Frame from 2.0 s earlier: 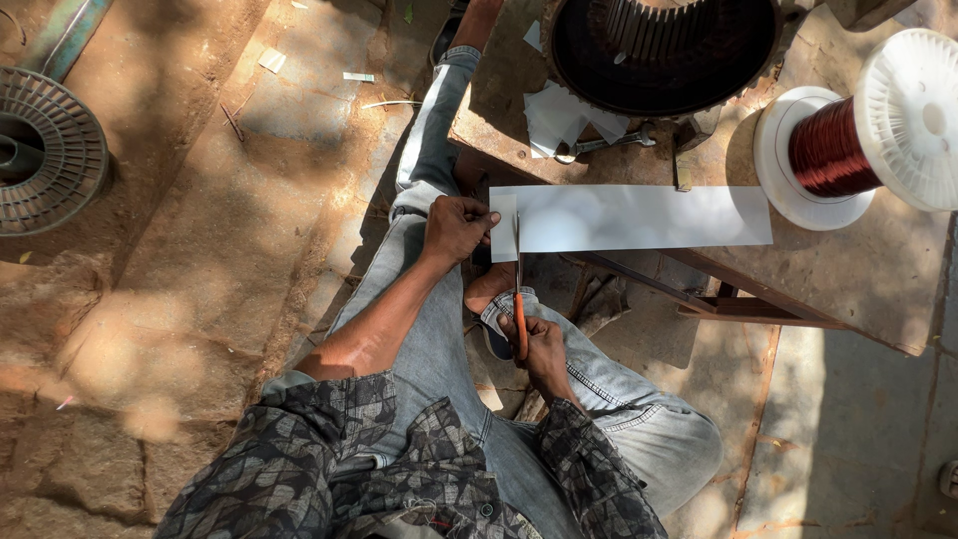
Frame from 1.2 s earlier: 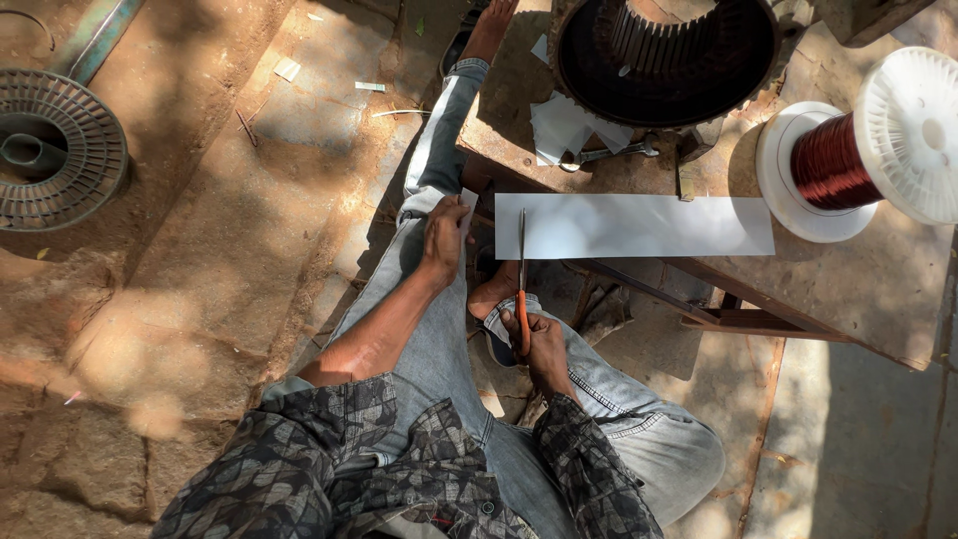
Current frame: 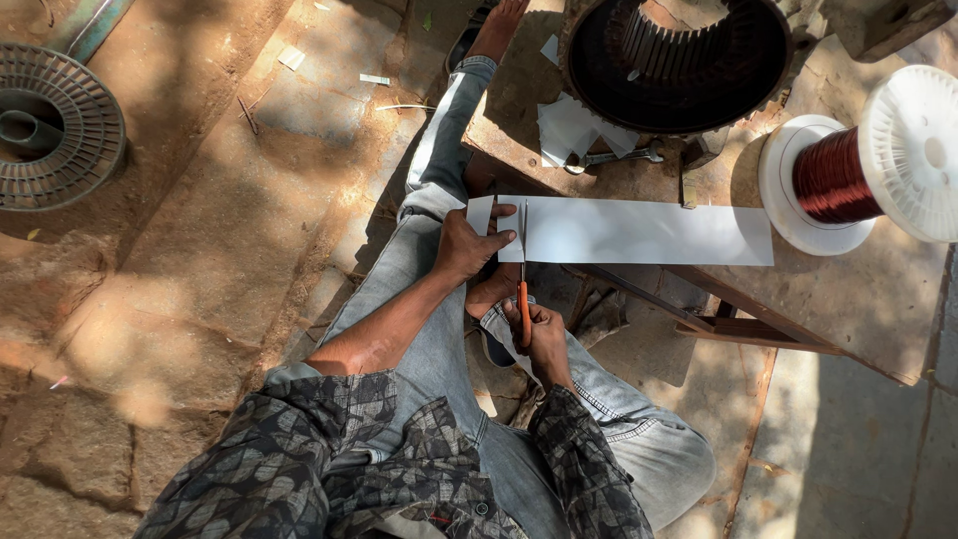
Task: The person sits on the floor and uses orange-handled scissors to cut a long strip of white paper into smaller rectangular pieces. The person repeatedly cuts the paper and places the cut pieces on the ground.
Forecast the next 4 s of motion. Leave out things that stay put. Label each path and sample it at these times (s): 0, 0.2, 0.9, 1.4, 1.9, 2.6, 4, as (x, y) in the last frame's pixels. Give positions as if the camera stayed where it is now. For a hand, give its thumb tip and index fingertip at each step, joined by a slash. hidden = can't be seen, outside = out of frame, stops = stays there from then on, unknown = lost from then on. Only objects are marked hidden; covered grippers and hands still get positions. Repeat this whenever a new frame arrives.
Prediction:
orange-handled scissors: (522, 286) (521, 286) (523, 278) (524, 272) (525, 270) (527, 267) (569, 261)
long white paper strip: (636, 232) (636, 230) (644, 231) (645, 233) (647, 233) (647, 233) (701, 218)
small white paper template: (479, 214) (478, 214) (479, 216) (481, 217) (481, 218) (484, 219) (551, 86)
small white paper rectangle: hidden hidden hidden hidden hidden (512, 238) (573, 138)
left hand: (513, 238)/(509, 216) (513, 236)/(507, 215) (512, 239)/(509, 215) (514, 242)/(511, 217) (513, 241)/(510, 218) (513, 244)/(513, 220) (572, 116)/(556, 107)
right hand: (508, 304)/(518, 331) (506, 304)/(515, 329) (507, 296)/(514, 319) (507, 288)/(517, 314) (507, 286)/(519, 313) (509, 280)/(519, 306) (553, 282)/(546, 287)

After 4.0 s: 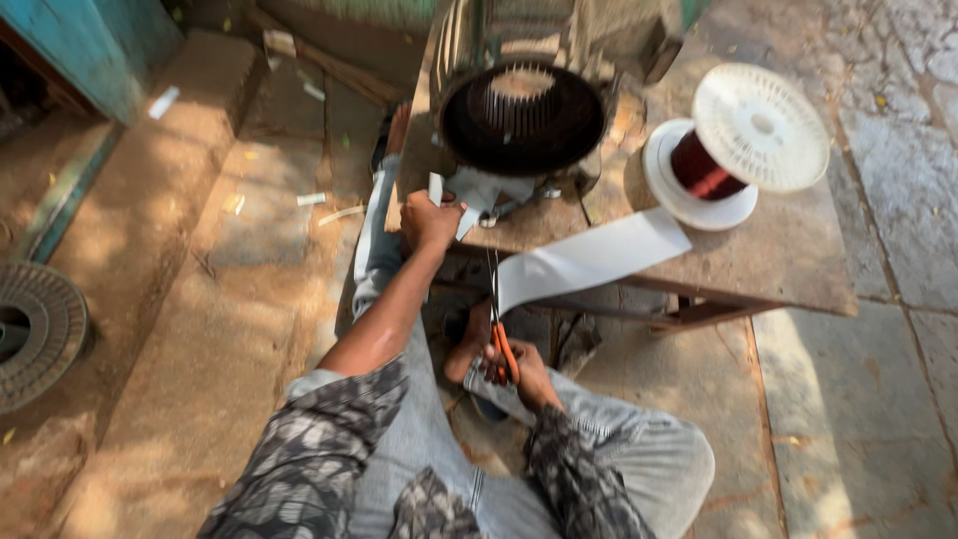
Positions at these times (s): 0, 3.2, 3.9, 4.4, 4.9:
orange-handled scissors: (497, 325) (676, 404) (713, 383) (667, 280) (638, 242)
long white paper strip: (593, 256) (545, 342) (571, 318) (527, 286) (502, 280)
small white paper template: (436, 189) hidden (455, 337) (411, 335) (394, 343)
left hand: (460, 207)/(445, 203) (472, 343)/(468, 331) (478, 331)/(474, 314) (447, 319)/(427, 296) (439, 326)/(417, 296)
right hand: (487, 347)/(485, 354) (651, 385)/(653, 392) (669, 361)/(678, 366) (634, 282)/(645, 280) (611, 259)/(617, 267)

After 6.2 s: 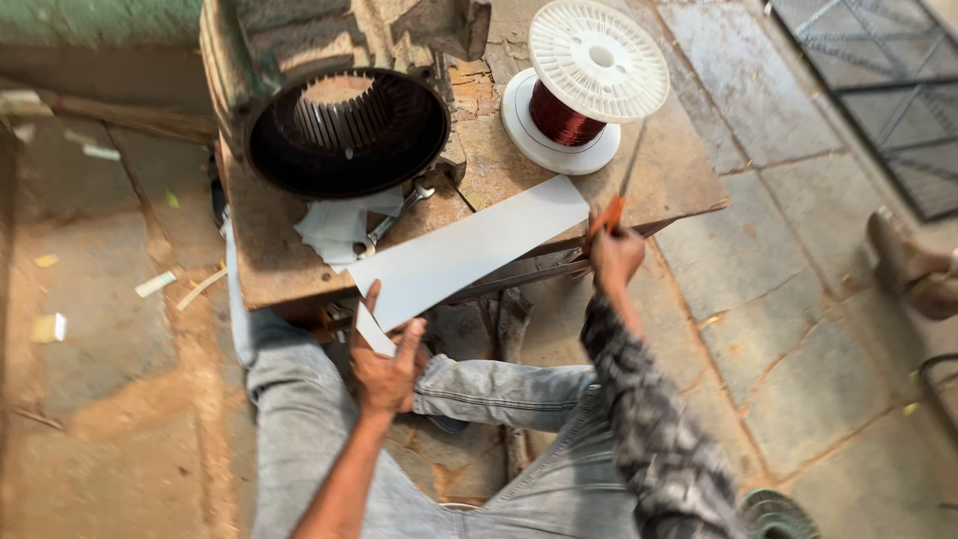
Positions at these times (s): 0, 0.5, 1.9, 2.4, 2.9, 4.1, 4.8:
orange-handled scissors: (617, 205) (493, 309) (454, 275) (451, 277) (454, 279) (463, 309) (450, 351)
long white paper strip: (469, 252) (480, 233) (486, 231) (484, 232) stops
small white paper template: (373, 331) (368, 310) (398, 287) (394, 290) stops
left hand: (419, 322)/(377, 282) (373, 295)/(380, 272) (393, 298)/(377, 282) stops
right hand: (595, 213)/(596, 224) (460, 332)/(467, 327) (423, 307)/(434, 302) (421, 309)/(429, 305) (420, 310)/(428, 305) (452, 337)/(449, 339) (445, 373)/(457, 385)

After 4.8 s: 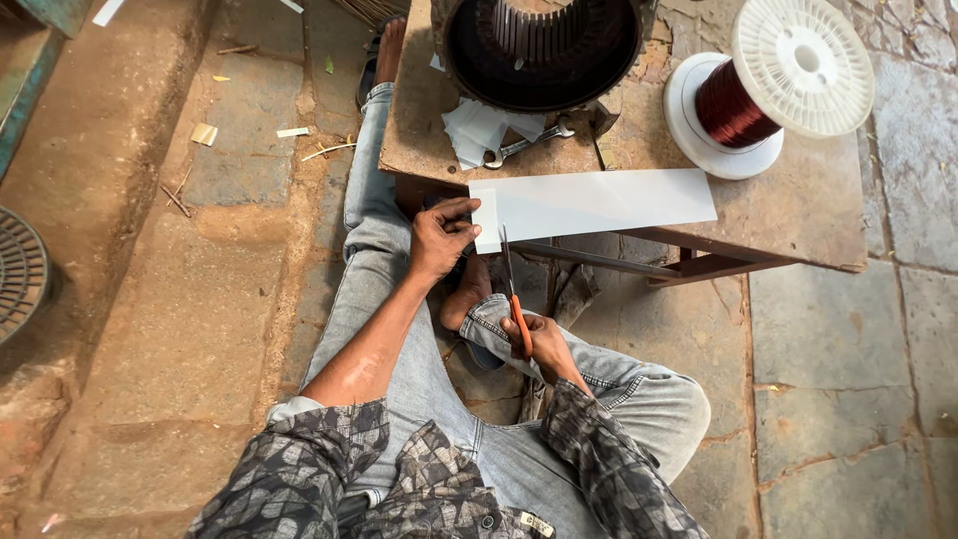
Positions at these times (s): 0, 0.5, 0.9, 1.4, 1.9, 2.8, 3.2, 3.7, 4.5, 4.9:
orange-handled scissors: (515, 301) (510, 291) (509, 289) (509, 287) (509, 285) (506, 280) (505, 278) (504, 276) (498, 273) (497, 272)
small white paper template: (485, 220) (488, 221) (487, 221) (488, 223) (488, 222) (488, 224) (486, 225) (427, 206) (449, 211) (449, 211)
left hand: (479, 230)/(476, 204) (480, 231)/(476, 204) (480, 231)/(477, 205) (481, 232)/(477, 207) (480, 231)/(478, 205) (479, 233)/(477, 207) (479, 235)/(476, 208) (454, 214)/(427, 188) (481, 224)/(470, 191) (480, 223)/(470, 192)
right hand: (503, 319)/(509, 335) (499, 309)/(509, 327) (498, 307)/(507, 325) (497, 306)/(505, 323) (496, 305)/(507, 324) (494, 297)/(505, 320) (490, 296)/(505, 321) (490, 294)/(501, 317) (483, 290)/(495, 311) (481, 290)/(493, 311)

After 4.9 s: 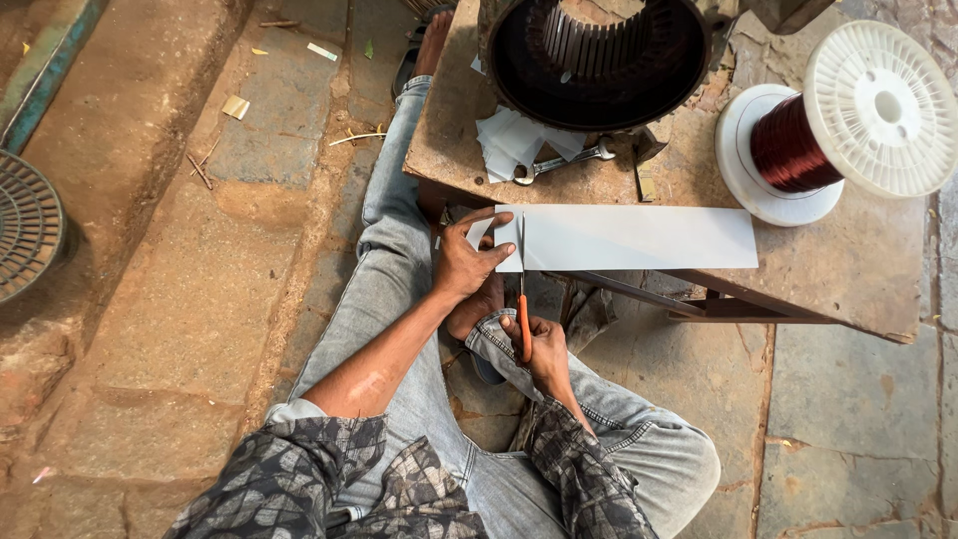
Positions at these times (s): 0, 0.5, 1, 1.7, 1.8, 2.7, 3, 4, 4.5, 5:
orange-handled scissors: (522, 299) (523, 292) (525, 287) (523, 285) (522, 285) (526, 283) (527, 283) (548, 288) (542, 286) (531, 286)
long white paper strip: (626, 238) (628, 236) (632, 241) (633, 238) (632, 239) (637, 240) (640, 240) (660, 236) (659, 242) (650, 251)
small white paper template: (479, 232) (478, 234) (479, 238) (479, 238) (478, 239) (480, 241) (482, 243) (477, 227) (475, 199) (497, 102)
small white paper rectangle: hidden hidden hidden hidden hidden (510, 249) (513, 251) (509, 241) (499, 210) (523, 140)
left hand: (511, 249)/(503, 214) (512, 251)/(505, 216) (512, 254)/(506, 222) (511, 257)/(505, 223) (510, 257)/(505, 224) (514, 260)/(508, 227) (514, 263)/(510, 230) (488, 231)/(506, 217) (499, 211)/(493, 181) (510, 128)/(497, 135)
right hand: (505, 318)/(515, 340) (506, 309)/(518, 334) (505, 304)/(516, 327) (502, 305)/(516, 326) (502, 304)/(515, 327) (504, 300)/(516, 320) (506, 295)/(516, 317) (526, 299)/(522, 302) (518, 302)/(518, 310) (514, 312)/(535, 299)

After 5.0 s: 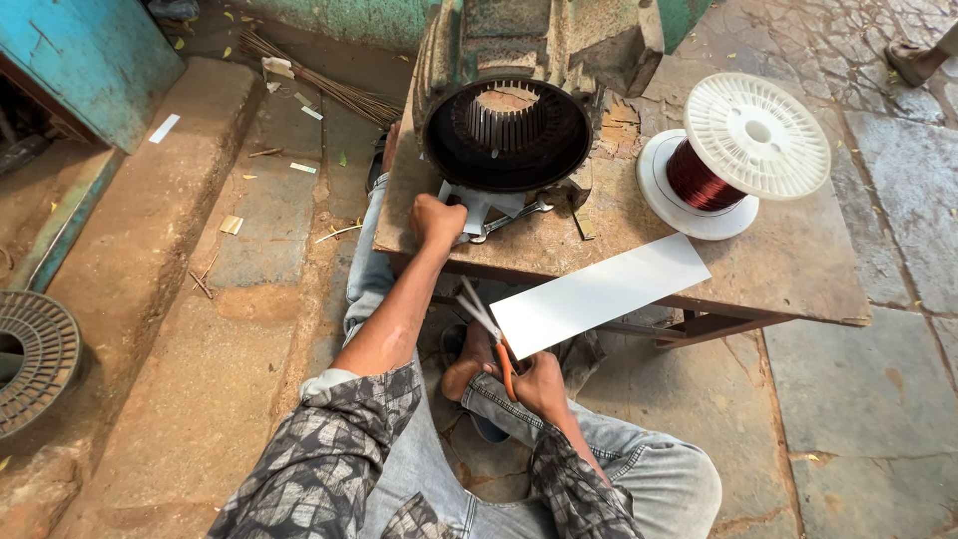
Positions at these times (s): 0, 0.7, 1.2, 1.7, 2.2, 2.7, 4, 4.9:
orange-handled scissors: (500, 343) (508, 349) (513, 359) (519, 354) (539, 351) (517, 343) (600, 350) (532, 340)
long white paper strip: (600, 293) (596, 296) (595, 301) (595, 299) (607, 294) (556, 272) (575, 295) (572, 288)
small white paper template: (445, 192) (410, 200) (414, 215) (454, 346) (490, 329) hidden (471, 317) (482, 342)
left hand: (459, 211)/(450, 218) (432, 198)/(424, 211) (426, 189)/(437, 194) (468, 322)/(476, 324) (523, 354)/(520, 344) (535, 348)/(534, 349) (498, 314)/(491, 307) (499, 308)/(492, 300)
right hand: (487, 370)/(507, 355) (519, 366)/(533, 349) (530, 373)/(538, 355) (534, 366)/(543, 350) (547, 358)/(555, 345) (511, 357)/(513, 339) (578, 353)/(566, 350) (500, 351)/(507, 350)

